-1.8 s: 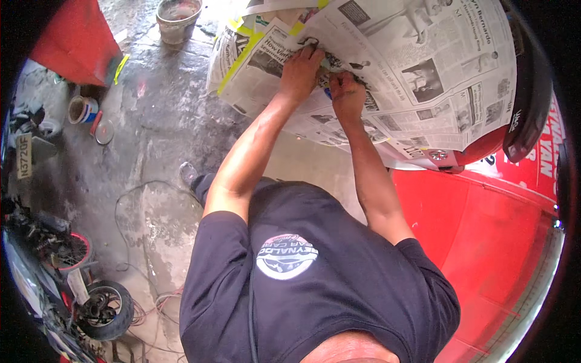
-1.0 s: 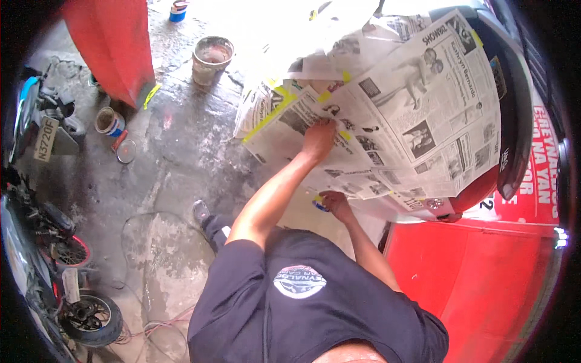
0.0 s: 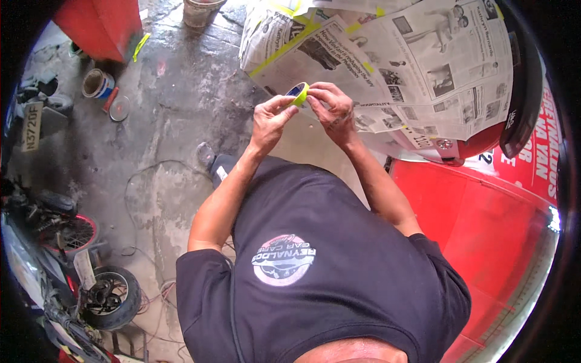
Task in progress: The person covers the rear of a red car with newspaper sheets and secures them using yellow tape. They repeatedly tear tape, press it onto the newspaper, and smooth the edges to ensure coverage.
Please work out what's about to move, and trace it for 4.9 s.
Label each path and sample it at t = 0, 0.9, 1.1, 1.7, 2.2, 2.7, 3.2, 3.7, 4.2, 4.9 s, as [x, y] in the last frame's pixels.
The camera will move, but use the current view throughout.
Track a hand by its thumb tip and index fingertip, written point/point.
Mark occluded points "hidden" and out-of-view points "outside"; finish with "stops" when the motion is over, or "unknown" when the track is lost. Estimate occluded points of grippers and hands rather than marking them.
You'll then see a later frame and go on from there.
yellow masking tape roll with blue core: [297, 94] [328, 95] [329, 92] [332, 87] [364, 50] [380, 75] [377, 41] [368, 61] [370, 98] [369, 59]
left hand: [296, 108]/[300, 100] [329, 107]/[330, 100] [336, 106]/[336, 102] [339, 100]/[340, 94] [360, 54]/[361, 40] [377, 51]/[385, 51] [387, 37]/[390, 34] [373, 52]/[384, 47] [391, 39]/[399, 38] [385, 39]/[399, 42]
right hand: [311, 98]/[311, 92] [341, 105]/[342, 98] [344, 103]/[344, 100] [348, 93]/[347, 90] [374, 67]/[365, 61] [385, 85]/[378, 80] [387, 54]/[374, 46] [370, 65]/[360, 59] [390, 91]/[384, 88] [363, 62]/[375, 54]

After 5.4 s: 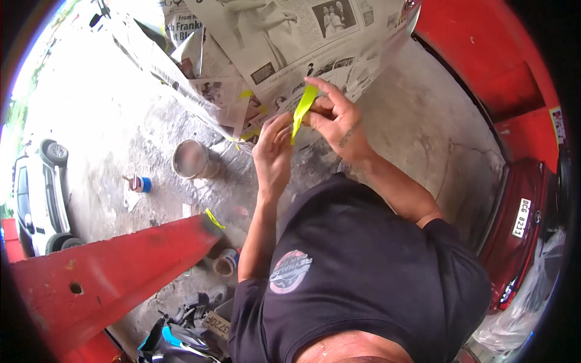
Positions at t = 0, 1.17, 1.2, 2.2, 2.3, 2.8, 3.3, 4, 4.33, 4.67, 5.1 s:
yellow masking tape roll with blue core: [308, 98] [302, 129] [301, 130] [311, 112] [311, 112] [292, 99] [272, 85] [268, 80] [266, 77] [264, 75] [261, 78]
long strip of yellow tape: hidden hidden hidden [302, 133] [303, 133] [237, 95] [232, 65] [208, 28] stops
left hand: [289, 138]/[285, 115] [279, 144]/[276, 122] [278, 144]/[276, 123] [294, 148]/[290, 151] [290, 151]/[287, 156] [228, 103]/[223, 103] [225, 65]/[219, 61] [203, 26]/[198, 19] [207, 24]/[201, 15] [209, 24]/[201, 21] [205, 21]/[188, 14]
right hand: [310, 117]/[308, 81] [322, 134]/[316, 132] [322, 134]/[316, 132] [316, 121]/[317, 118] [325, 107]/[326, 109] [263, 78]/[245, 55] [262, 77]/[239, 50] [252, 73]/[237, 53] [243, 68]/[222, 46] [240, 53]/[211, 26] [238, 55]/[212, 29]

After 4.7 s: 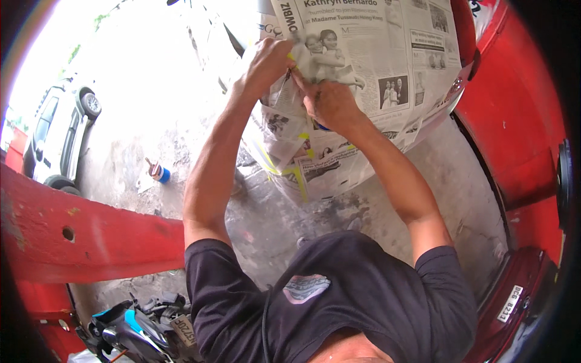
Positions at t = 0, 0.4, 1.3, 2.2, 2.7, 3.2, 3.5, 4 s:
yellow masking tape roll with blue core: [323, 125] [320, 127] [363, 206] [354, 194] [359, 183] [345, 176] [338, 167] [332, 157]
left hand: [291, 61]/[285, 56] [289, 57]/[277, 44] [311, 130]/[304, 127] [314, 149]/[313, 140] [309, 139]/[305, 135] [301, 142]/[300, 140] [309, 137]/[305, 134] [307, 137]/[304, 137]
right hand: [309, 97]/[294, 65] [308, 99]/[294, 67] [359, 198]/[352, 191] [351, 185]/[345, 182] [353, 169]/[351, 164] [340, 160]/[336, 155] [335, 151]/[332, 144] [329, 139]/[328, 134]

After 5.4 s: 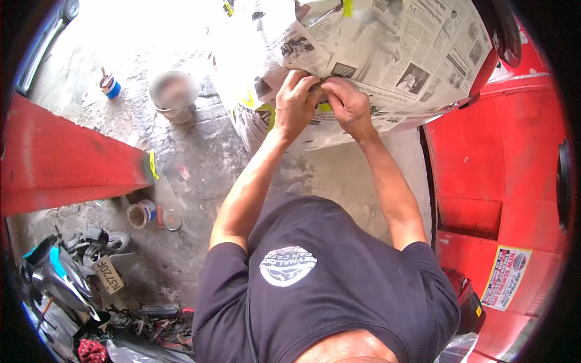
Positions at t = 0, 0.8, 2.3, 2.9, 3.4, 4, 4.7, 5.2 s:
yellow masking tape roll with blue core: [324, 107] [325, 102] hidden hidden [329, 113] [311, 120] [298, 124] [317, 131]
left hand: [316, 89]/[316, 79] [312, 91]/[314, 85] [307, 85]/[308, 85] [311, 88]/[309, 89] [318, 110]/[314, 102] [313, 138]/[312, 122] [309, 140]/[312, 128] [313, 137]/[313, 118]
right hand: [328, 93]/[327, 84] [328, 87]/[332, 84] [322, 86]/[333, 87] [322, 83]/[335, 89] [333, 103]/[331, 99] [327, 131]/[329, 123] [318, 133]/[321, 128] [330, 135]/[316, 133]

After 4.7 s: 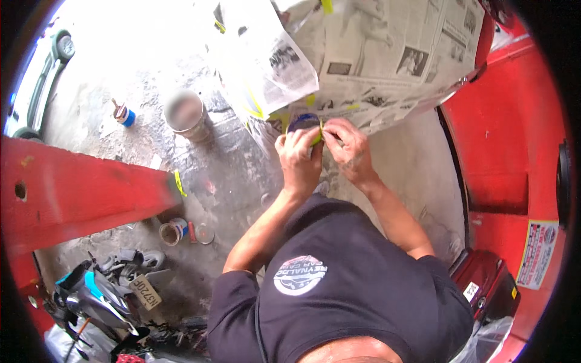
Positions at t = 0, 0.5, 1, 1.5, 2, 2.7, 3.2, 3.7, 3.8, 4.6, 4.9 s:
yellow masking tape roll with blue core: [306, 129] [325, 133] [341, 134] [329, 160] [328, 111] [314, 74] [339, 79] [338, 144] [336, 146] [285, 160] [295, 168]
short piece of yellow tape: hidden hidden hidden [315, 144] [320, 80] [304, 42] [311, 45] [305, 45] stops
small newspaper sheet with dark photo: [277, 62] [277, 62] [277, 62] [277, 62] [277, 48] [270, 51] [270, 48] [281, 67] stops
left hand: [319, 142]/[320, 131] [320, 141]/[317, 121] [313, 142]/[313, 141] [300, 138]/[299, 131] [296, 74]/[300, 56] [295, 62]/[301, 45] [304, 49]/[300, 42] [323, 112]/[318, 96] [332, 147]/[333, 131] [302, 170]/[298, 160] [311, 174]/[307, 167]
right hand: [326, 134]/[328, 129] [337, 135]/[325, 135] [349, 129]/[344, 135] [322, 140]/[323, 142] [328, 80]/[325, 82] [306, 45]/[313, 51] [325, 54]/[338, 58] [353, 146]/[341, 134] [356, 149]/[343, 135] [303, 159]/[300, 155] [311, 162]/[309, 159]

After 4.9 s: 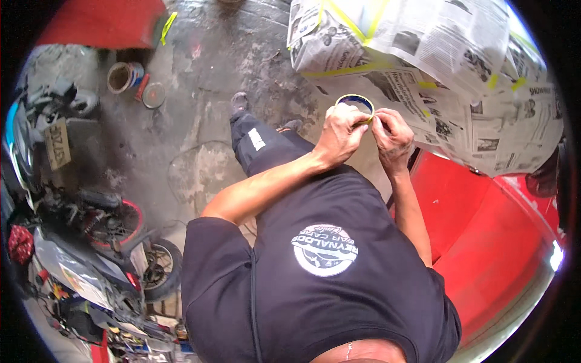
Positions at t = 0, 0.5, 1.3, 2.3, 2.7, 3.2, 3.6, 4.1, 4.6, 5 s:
yellow masking tape roll with blue core: [355, 109] [344, 109] [360, 143] [290, 142] [247, 143] [187, 211] [149, 233] [119, 251] [98, 265] [100, 266]
left hand: [367, 128]/[369, 119] [358, 122]/[359, 111] [327, 285]/[332, 274] [249, 217]/[244, 214] [153, 317]/[151, 312] [98, 265]/[94, 265] [99, 263]/[94, 261] [99, 268]/[93, 264] [97, 276]/[91, 269] [94, 275]/[94, 272]
right hand: [376, 120]/[377, 115] [366, 109]/[367, 109] [361, 150]/[364, 148] [319, 162]/[314, 150] [237, 145]/[239, 145] [182, 212]/[184, 210] [147, 236]/[147, 232] [96, 260]/[95, 256] [91, 272]/[92, 269] [93, 272]/[95, 271]

